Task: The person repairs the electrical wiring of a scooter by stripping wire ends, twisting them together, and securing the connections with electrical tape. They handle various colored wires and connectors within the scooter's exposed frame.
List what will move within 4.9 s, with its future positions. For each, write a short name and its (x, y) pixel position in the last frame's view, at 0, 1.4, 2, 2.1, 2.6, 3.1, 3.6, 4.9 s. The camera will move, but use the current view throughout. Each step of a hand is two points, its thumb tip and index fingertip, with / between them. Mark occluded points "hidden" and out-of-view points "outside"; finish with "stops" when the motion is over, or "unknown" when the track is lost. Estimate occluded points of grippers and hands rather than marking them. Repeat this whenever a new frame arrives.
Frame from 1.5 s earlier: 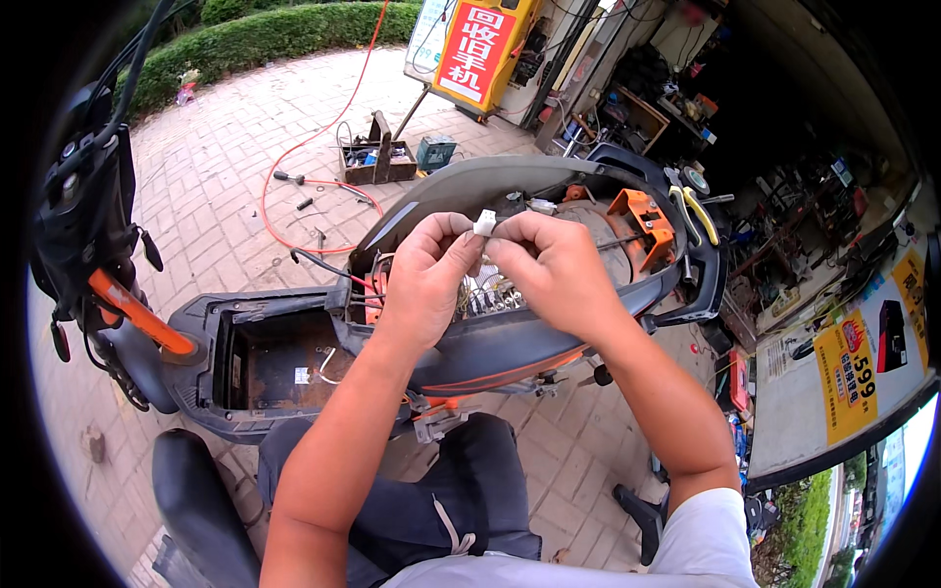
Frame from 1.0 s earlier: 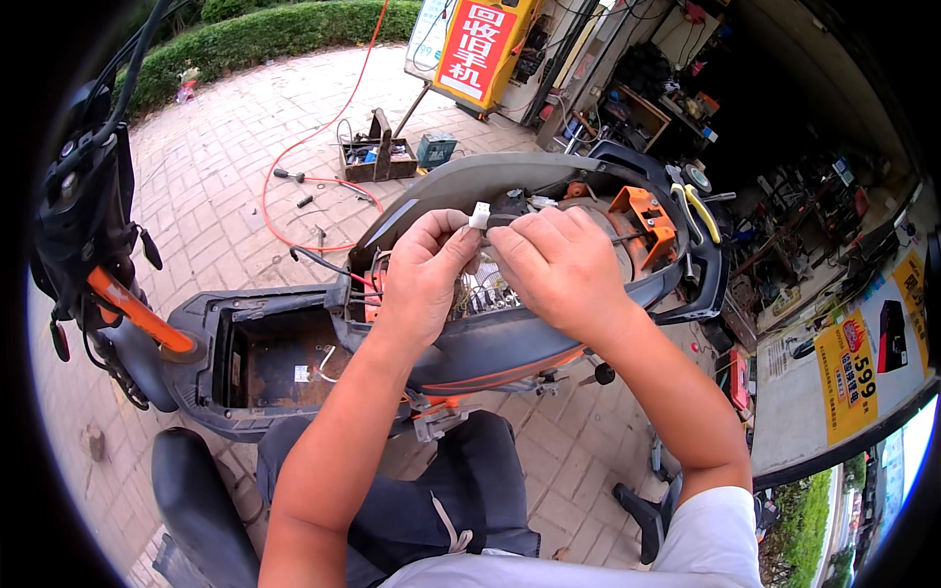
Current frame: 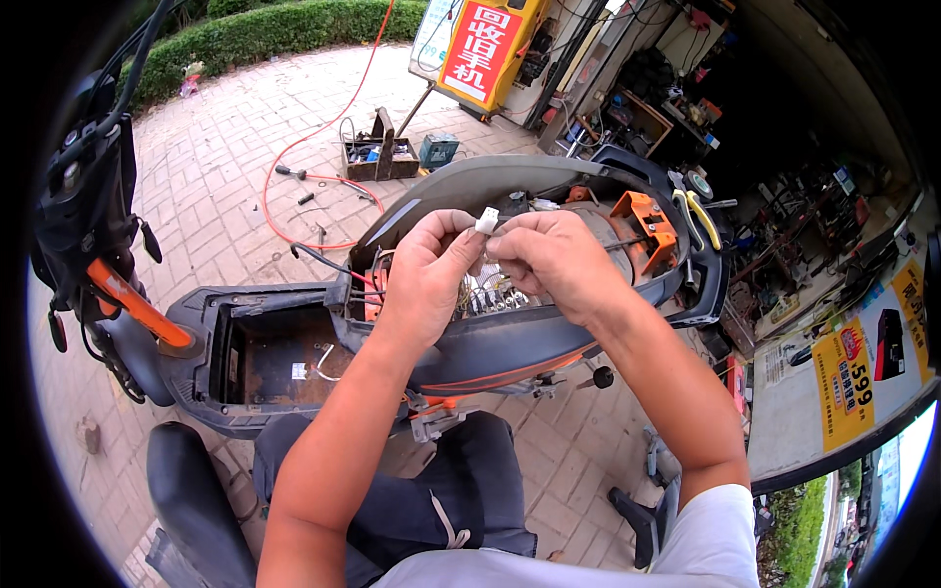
white plastic connector with wires: (487, 220) (486, 221) (525, 231) (522, 230) (514, 222) (504, 224) (505, 229) (496, 230)
left hand: (479, 230)/(480, 229) (475, 230)/(478, 227) (487, 252)/(488, 238) (501, 263)/(496, 246) (500, 249)/(499, 250) (497, 256)/(496, 254) (491, 250)/(492, 255) (465, 256)/(466, 257)
right hand: (496, 244)/(494, 257) (490, 255)/(493, 256) (526, 241)/(525, 223) (526, 239)/(526, 221) (522, 231)/(514, 225) (515, 239)/(510, 237) (509, 243)/(500, 223) (677, 186)/(688, 187)

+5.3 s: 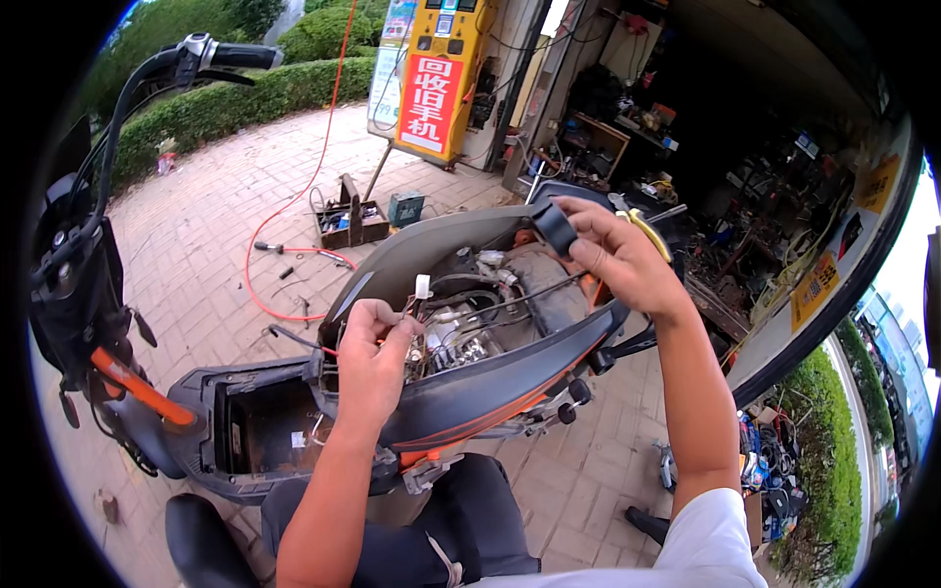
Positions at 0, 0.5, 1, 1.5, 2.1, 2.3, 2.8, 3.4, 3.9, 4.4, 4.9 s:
roll of black electrical tape: (554, 228) (463, 322) (462, 329) (450, 328) (462, 318) (459, 319) (461, 331) (455, 347) (462, 346) (451, 326) (446, 316)
left hand: (404, 324)/(398, 321) (428, 333)/(433, 325) (427, 333)/(428, 329) (416, 317)/(422, 315) (425, 322)/(428, 314) (429, 328)/(435, 319) (417, 324)/(421, 319) (416, 323)/(423, 321) (411, 325)/(420, 308) (403, 319)/(412, 306) (418, 323)/(415, 314)
right hand: (575, 246)/(561, 237) (477, 347)/(474, 328) (483, 348)/(474, 329) (463, 335)/(465, 322) (467, 327)/(474, 318) (472, 340)/(477, 319) (480, 350)/(479, 331) (477, 343)/(483, 337) (477, 350)/(479, 337) (459, 335)/(463, 322) (458, 326)/(458, 313)

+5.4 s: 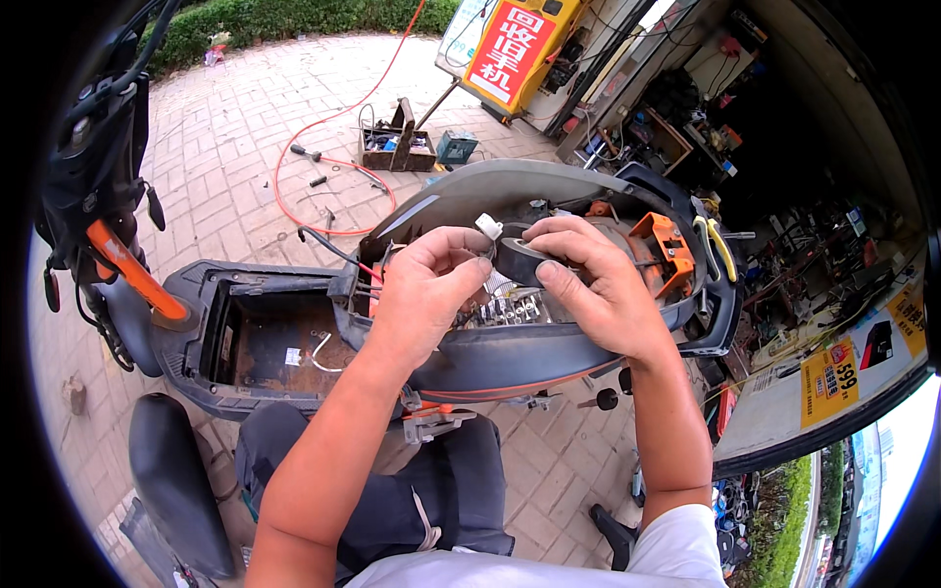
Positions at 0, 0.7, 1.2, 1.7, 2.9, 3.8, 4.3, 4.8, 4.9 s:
left hand: (487, 265)/(490, 250) (490, 272)/(494, 259) (489, 267)/(493, 252) (495, 271)/(501, 245) (491, 253)/(494, 252) (492, 249)/(493, 256) (483, 255)/(483, 260) (473, 229)/(489, 208) (478, 244)/(500, 221)
right hand: (543, 272)/(536, 253) (543, 269)/(533, 244) (543, 267)/(539, 240) (546, 265)/(541, 240) (544, 273)/(541, 247) (538, 290)/(540, 258) (538, 303)/(542, 274) (544, 284)/(546, 261) (540, 283)/(541, 262)

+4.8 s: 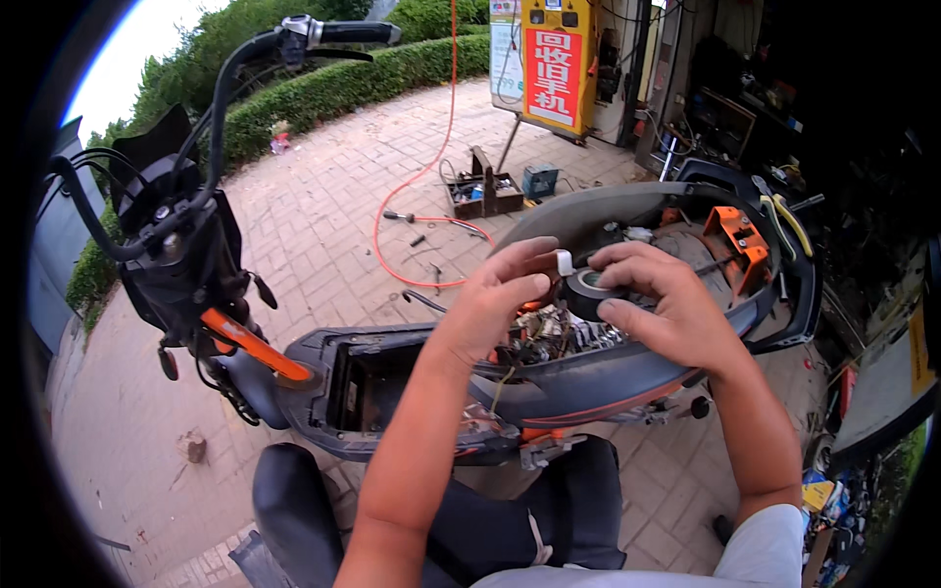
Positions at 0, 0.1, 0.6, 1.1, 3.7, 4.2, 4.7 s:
white plastic connector with wires: (565, 263) (563, 266) (555, 274) (558, 283) (588, 257) (588, 263) (589, 270)
roll of black electrical tape: (594, 294) (590, 296) (587, 301) (593, 310) hidden hidden (585, 320)
left hand: (542, 277)/(556, 252) (549, 289)/(569, 262) (555, 290)/(559, 287) (559, 300)/(562, 301) (577, 299)/(573, 288) unknown
right hand: (608, 315)/(609, 293) (605, 315)/(605, 295) (602, 318)/(603, 297) (588, 338)/(619, 319) unknown

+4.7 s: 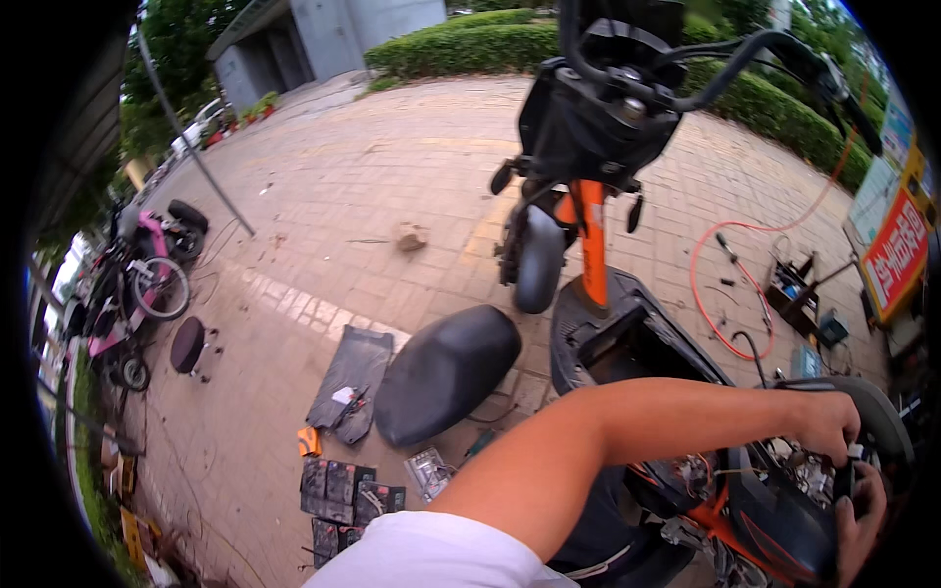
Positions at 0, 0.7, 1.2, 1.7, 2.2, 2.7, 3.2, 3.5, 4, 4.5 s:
white plastic connector with wires: (854, 451) (839, 443) (837, 387) (838, 429) (841, 428) (840, 429) hidden hidden hidden (844, 423)
roll of black electrical tape: (844, 482) (836, 487) (707, 578) hidden hidden hidden hidden hidden hidden hidden
left hand: (831, 461)/(833, 453) (830, 456)/(826, 454) (838, 417)/(835, 425) (833, 439)/(835, 441) (836, 438)/(840, 441) (842, 423)/(847, 432) (851, 401)/(855, 421) (858, 403)/(858, 427) (852, 423)/(848, 439) (838, 430)/(843, 424)
right hand: (840, 498)/(855, 480) (820, 497)/(837, 462) (768, 541)/(800, 521) unknown

